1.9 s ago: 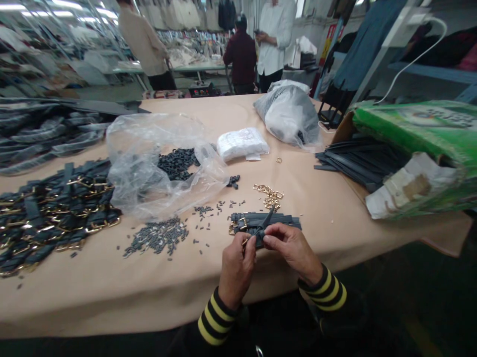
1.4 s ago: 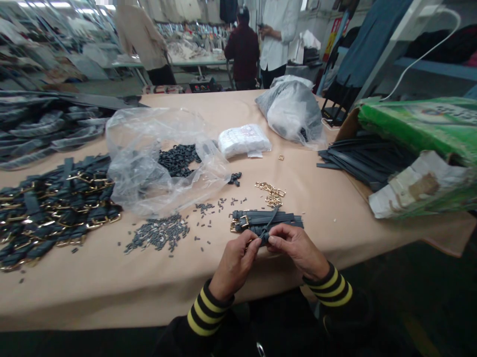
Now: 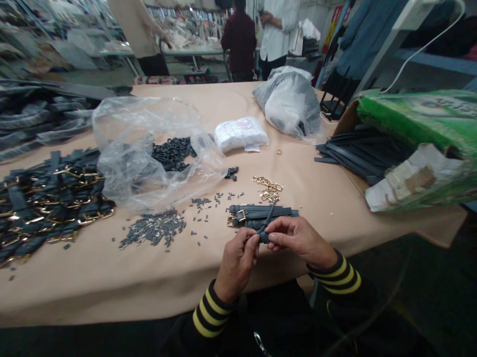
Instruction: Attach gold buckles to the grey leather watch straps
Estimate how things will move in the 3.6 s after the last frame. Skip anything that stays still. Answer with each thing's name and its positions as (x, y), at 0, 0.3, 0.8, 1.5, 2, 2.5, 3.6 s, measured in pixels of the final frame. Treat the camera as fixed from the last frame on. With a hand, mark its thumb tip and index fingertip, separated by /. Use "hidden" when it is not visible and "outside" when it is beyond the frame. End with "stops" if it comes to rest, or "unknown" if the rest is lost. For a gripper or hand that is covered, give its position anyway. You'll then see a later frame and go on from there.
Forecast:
grey leather strap with gold buckle: (264, 227) (265, 229) (264, 227) (269, 231) (275, 248) (276, 249) (256, 230)
bundle of buckled grey straps: (262, 214) (262, 214) (262, 214) (262, 214) (262, 214) (262, 214) (252, 215)
left hand: (258, 237)/(260, 245) (260, 238)/(262, 245) (256, 236)/(260, 235) (262, 244)/(264, 240) (269, 249)/(267, 254) (268, 248)/(271, 250) (255, 241)/(255, 238)
right hand: (269, 237)/(267, 235) (267, 238)/(264, 240) (267, 236)/(263, 237) (279, 228)/(271, 220) (283, 255)/(286, 264) (278, 250)/(285, 259) (262, 233)/(257, 213)

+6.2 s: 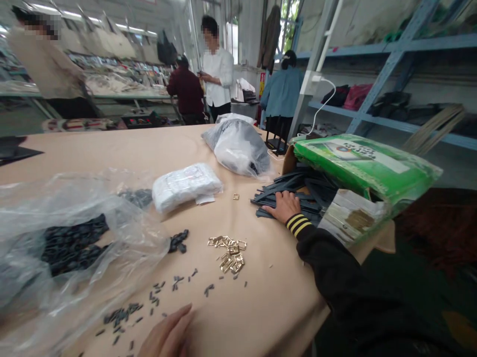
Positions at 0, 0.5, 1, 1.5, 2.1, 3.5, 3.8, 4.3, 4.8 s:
grey leather watch strap: hidden hidden (262, 226) (243, 345) outside outside outside outside outside
right hand: (264, 206)/(278, 197) (269, 221)/(268, 219) (267, 227)/(266, 228) (246, 343)/(238, 351) outside outside outside outside (201, 354)/(207, 355)

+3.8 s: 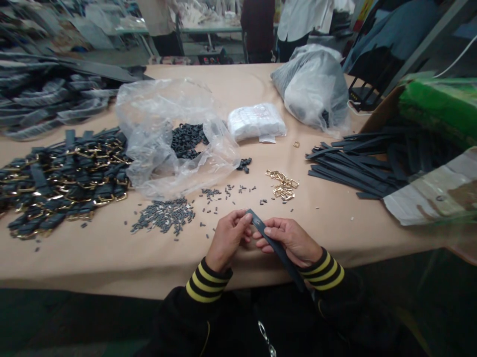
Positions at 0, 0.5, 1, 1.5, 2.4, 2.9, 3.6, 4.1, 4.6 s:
grey leather watch strap: (276, 247) (274, 247) (272, 238) (282, 224) (287, 225) (281, 232) (282, 240) stops
small bunch of grey keeper loops: (244, 165) (244, 165) (244, 165) (248, 162) (247, 184) stops
grey keeper loop: hidden hidden hidden hidden (252, 194) (256, 213) (268, 225) (262, 224) (265, 228)
left hand: (250, 215)/(250, 218) (245, 223)/(247, 221) (253, 215)/(257, 217) (252, 166)/(252, 159) (256, 196)/(250, 197) (255, 214)/(247, 217) (264, 229)/(267, 220) (260, 222)/(265, 221) (268, 232)/(268, 234)
right hand: (263, 230)/(259, 230) (258, 233)/(260, 237) (260, 221)/(261, 226) (272, 209)/(273, 217) (273, 214)/(273, 220) (268, 221)/(269, 232) (270, 227)/(268, 241) (266, 228)/(264, 239) (271, 223)/(268, 225)

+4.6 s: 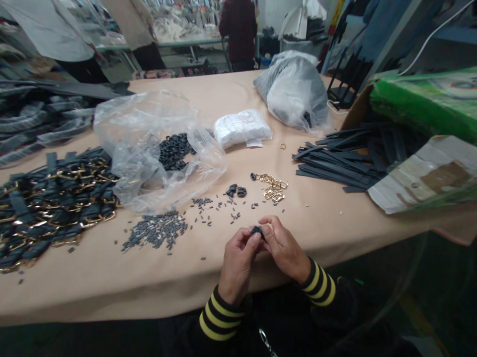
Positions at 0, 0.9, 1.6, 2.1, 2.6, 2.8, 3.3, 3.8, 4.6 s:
grey leather watch strap: (270, 241) (285, 227) (299, 214) (280, 221) (277, 242) (279, 248) (278, 240) stops
gold buckle: hidden hidden (259, 188) (260, 217) (255, 225) (250, 225) (269, 237) stops
left hand: (259, 235)/(259, 238) (260, 203)/(262, 212) (261, 187)/(261, 189) (263, 218)/(263, 218) (257, 223)/(256, 224) (252, 222)/(250, 223) (273, 234)/(269, 238) (260, 231)/(264, 233) (265, 237)/(263, 239)
right hand: (261, 226)/(259, 228) (280, 224)/(279, 228) (289, 204)/(287, 209) (260, 220)/(265, 227) (267, 232)/(260, 233) (273, 242)/(264, 242) (269, 239)/(270, 238) (268, 239)/(266, 239) (267, 241)/(266, 233)

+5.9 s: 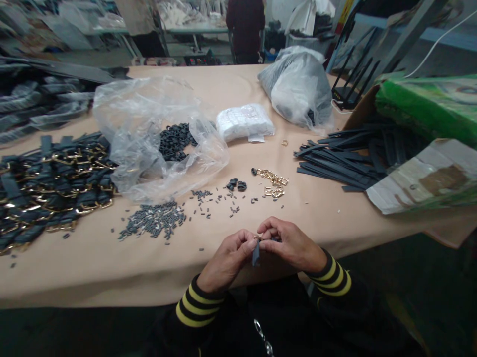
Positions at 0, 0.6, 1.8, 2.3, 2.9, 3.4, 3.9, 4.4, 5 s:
grey leather watch strap: (271, 239) (262, 235) (253, 217) (253, 214) (254, 217) (253, 216) (257, 219) (259, 217) (262, 236)
grey keeper loop: hidden hidden (248, 219) hidden hidden hidden hidden hidden (256, 237)
gold buckle: (257, 237) (236, 235) (227, 224) (223, 226) (223, 229) (221, 229) (227, 230) (233, 232) (226, 239)
grey keeper loop: hidden hidden (243, 186) (249, 224) (243, 224) (238, 223) (242, 228) (242, 229) (248, 237)
left hand: (256, 240)/(254, 248) (247, 230)/(243, 234) (236, 222)/(233, 229) (237, 223)/(235, 229) (236, 225)/(235, 233) (233, 224)/(233, 233) (238, 228)/(240, 235) (245, 232)/(245, 233) (242, 233)/(238, 241)
right hand: (259, 246)/(259, 238) (253, 240)/(258, 241) (244, 190)/(241, 187) (253, 224)/(243, 220) (248, 221)/(244, 222) (243, 224)/(238, 222) (247, 230)/(244, 230) (247, 233)/(244, 234) (260, 239)/(263, 244)

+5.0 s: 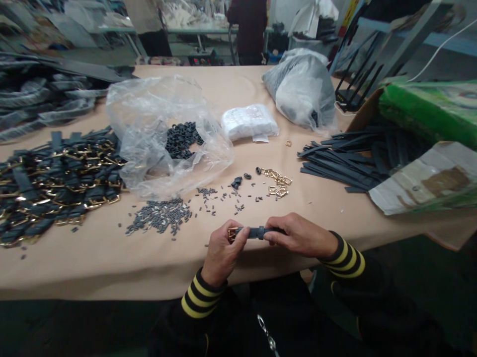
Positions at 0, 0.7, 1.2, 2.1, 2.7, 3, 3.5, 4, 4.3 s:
grey leather watch strap: (268, 232) (268, 235) (270, 239) (273, 221) (271, 208) (271, 207) (272, 211) stops
grey keeper loop: (262, 233) (260, 234) (261, 238) (262, 219) (262, 209) (257, 208) stops
gold buckle: (233, 234) (240, 234) (243, 236) (244, 217) (245, 207) (242, 207) (243, 213) stops
grey keeper loop: (254, 233) (257, 234) (258, 238) (257, 220) (256, 210) (250, 209) stops
grey leather watch strap: hidden hidden hidden hidden (322, 175) (325, 173) (276, 239) (274, 242) (277, 242)
left hand: (248, 228)/(245, 237) (254, 231)/(248, 238) (257, 233)/(251, 241) (262, 218)/(262, 225) (250, 205)/(247, 204) (245, 210)/(242, 204) (248, 219)/(250, 235) (245, 219)/(247, 227) (246, 225)/(248, 227)
right hand: (267, 234)/(269, 240) (262, 235)/(271, 245) (264, 240)/(270, 252) (266, 225)/(275, 232) (322, 169)/(321, 168) (327, 166)/(323, 168) (262, 232)/(261, 236) (262, 228)/(258, 239) (260, 235)/(260, 239)

